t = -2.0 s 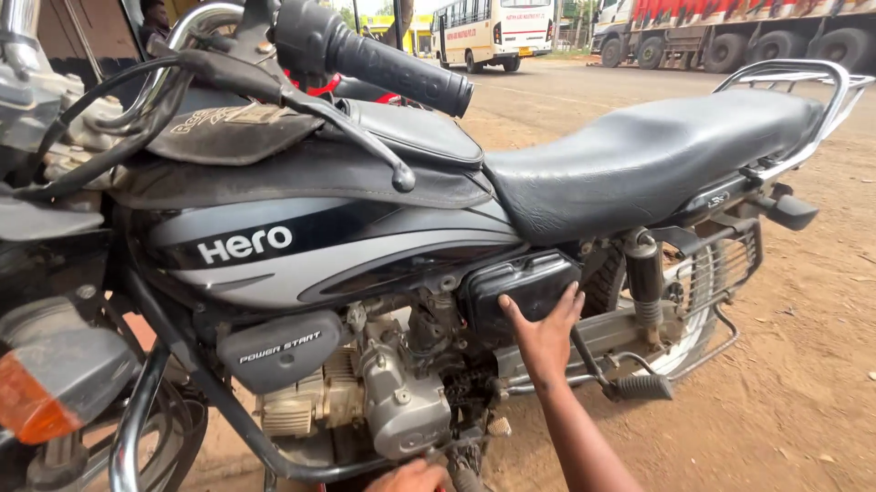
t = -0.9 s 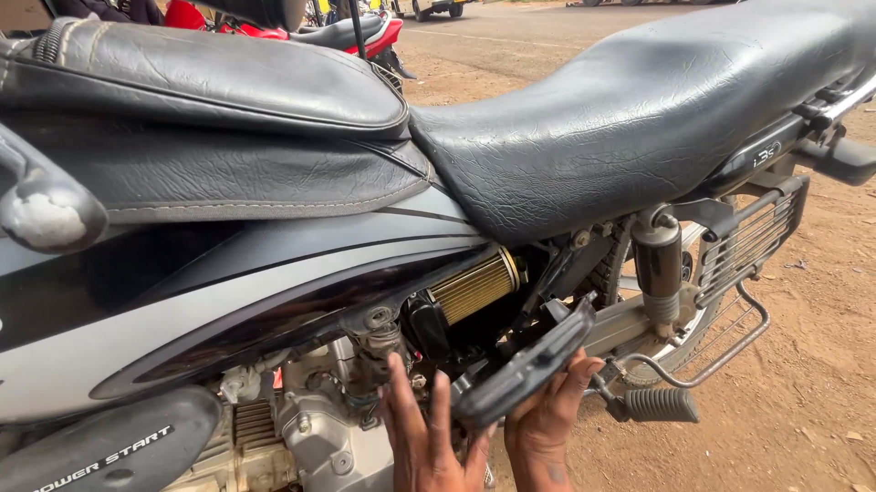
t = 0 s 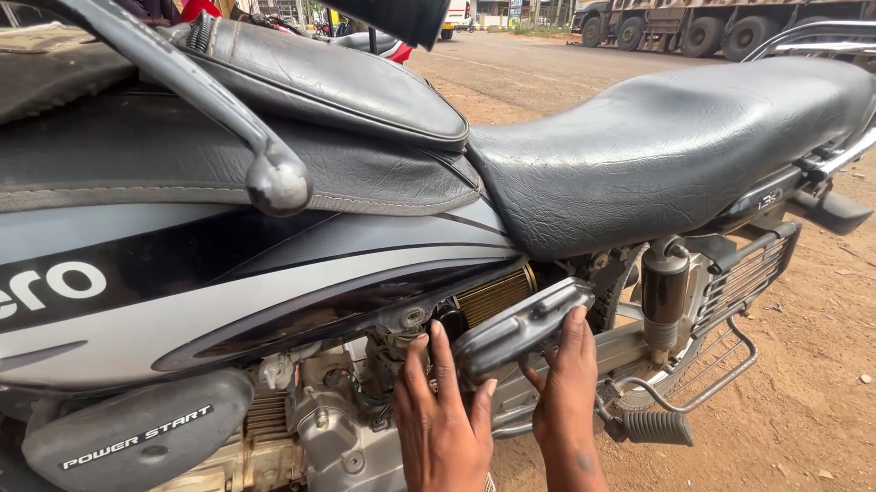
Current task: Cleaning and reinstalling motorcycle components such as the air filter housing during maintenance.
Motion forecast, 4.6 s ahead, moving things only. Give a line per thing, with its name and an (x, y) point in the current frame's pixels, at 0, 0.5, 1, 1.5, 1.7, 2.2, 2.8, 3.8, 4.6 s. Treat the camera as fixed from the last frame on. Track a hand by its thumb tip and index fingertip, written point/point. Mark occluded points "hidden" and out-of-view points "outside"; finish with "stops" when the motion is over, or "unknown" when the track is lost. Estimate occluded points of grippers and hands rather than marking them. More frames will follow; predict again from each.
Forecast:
black plastic air filter cover: (523, 331) (508, 327) (511, 315) (508, 313) (516, 312) (512, 309) (508, 315) stops
left hand: (493, 385)/(436, 322) (473, 373)/(437, 312) (474, 353)/(442, 308) (462, 357)/(456, 377) (456, 355)/(439, 382) (430, 349)/(387, 343) (430, 355)/(376, 345) (430, 349)/(374, 342) (471, 355)/(382, 347)
right hand: (581, 314)/(564, 309) (555, 301)/(577, 310) (533, 308)/(585, 297) (471, 327)/(568, 298) (471, 325)/(572, 300) (469, 328)/(559, 308) (447, 359)/(549, 307) (445, 357)/(548, 310) (612, 286)/(606, 276)

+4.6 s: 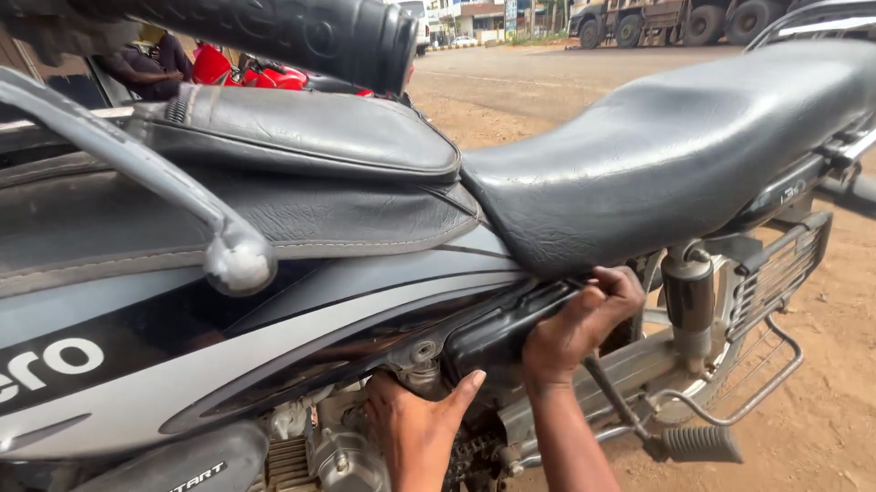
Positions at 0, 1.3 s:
right hand: (612, 303)/(607, 291) (497, 374)/(567, 326)

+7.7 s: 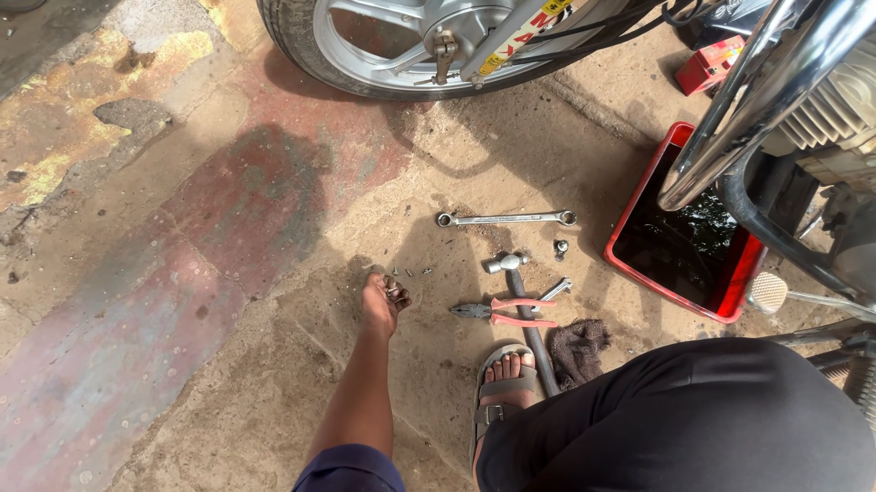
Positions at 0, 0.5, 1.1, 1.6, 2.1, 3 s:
handful of small metal screws: (397, 291) (412, 259) outside outside outside hidden
left hand: (385, 277)/(390, 284) (405, 235)/(409, 250) outside outside outside outside

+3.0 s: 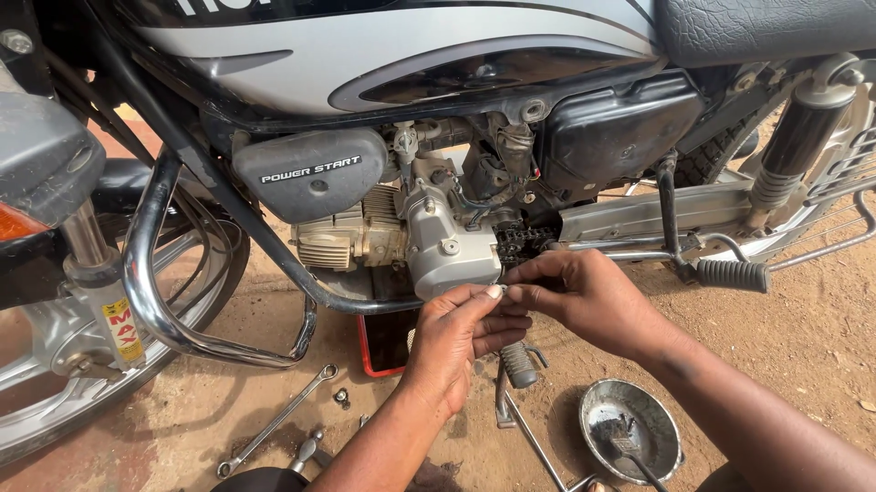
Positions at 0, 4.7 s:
small metal screw: (504, 288) (637, 168)
left hand: (492, 291)/(513, 299) (459, 283)/(496, 300)
right hand: (515, 296)/(510, 289) (657, 163)/(656, 186)

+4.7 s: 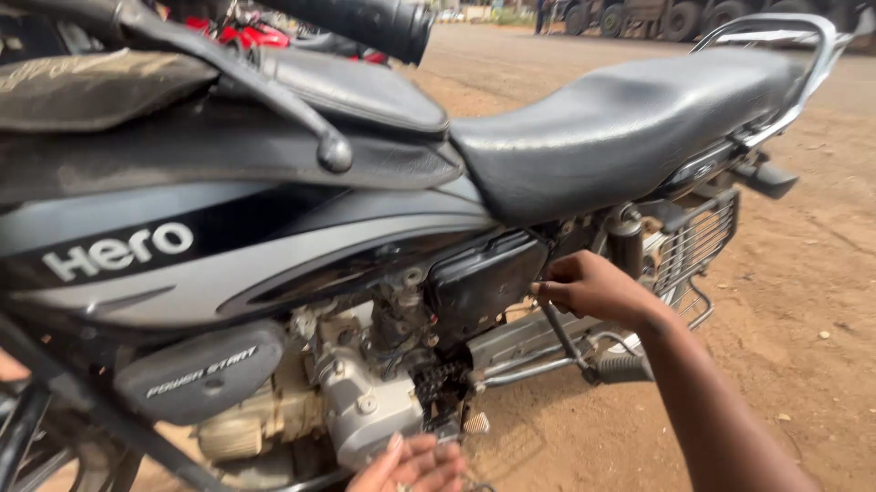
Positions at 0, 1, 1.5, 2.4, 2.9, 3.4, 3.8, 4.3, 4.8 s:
small metal screw: (530, 290) hidden hidden hidden hidden hidden hidden (414, 393) (473, 297)
left hand: (394, 420)/(434, 430) (417, 451)/(430, 386) (420, 465)/(404, 363) (414, 443)/(399, 349) (417, 453)/(394, 346) (403, 461)/(385, 340) (385, 445)/(388, 344) (382, 403)/(417, 373) (382, 391)/(410, 384)
right hand: (543, 285)/(550, 302) (418, 445)/(421, 429) (415, 448)/(410, 430) (418, 443)/(409, 437) (420, 444)/(413, 432) (427, 460)/(396, 429) (412, 445)/(399, 426) (428, 400)/(413, 385) (472, 311)/(470, 296)

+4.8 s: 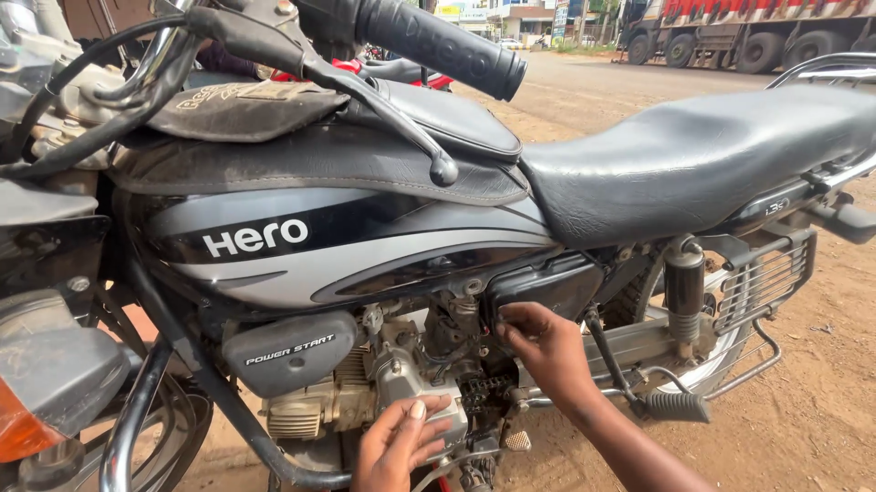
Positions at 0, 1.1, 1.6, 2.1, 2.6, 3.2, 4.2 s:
left hand: (412, 403)/(436, 401) (414, 427)/(427, 423) (420, 434)/(432, 426) (424, 439)/(434, 436) (428, 443)/(437, 440) (428, 444)/(436, 440) (413, 438)/(422, 429)
right hand: (499, 333)/(496, 319) (479, 303)/(481, 291) (483, 301)/(486, 291) (480, 300)/(486, 291) (484, 304)/(483, 295) (480, 300)/(484, 293) (476, 299)/(480, 292)

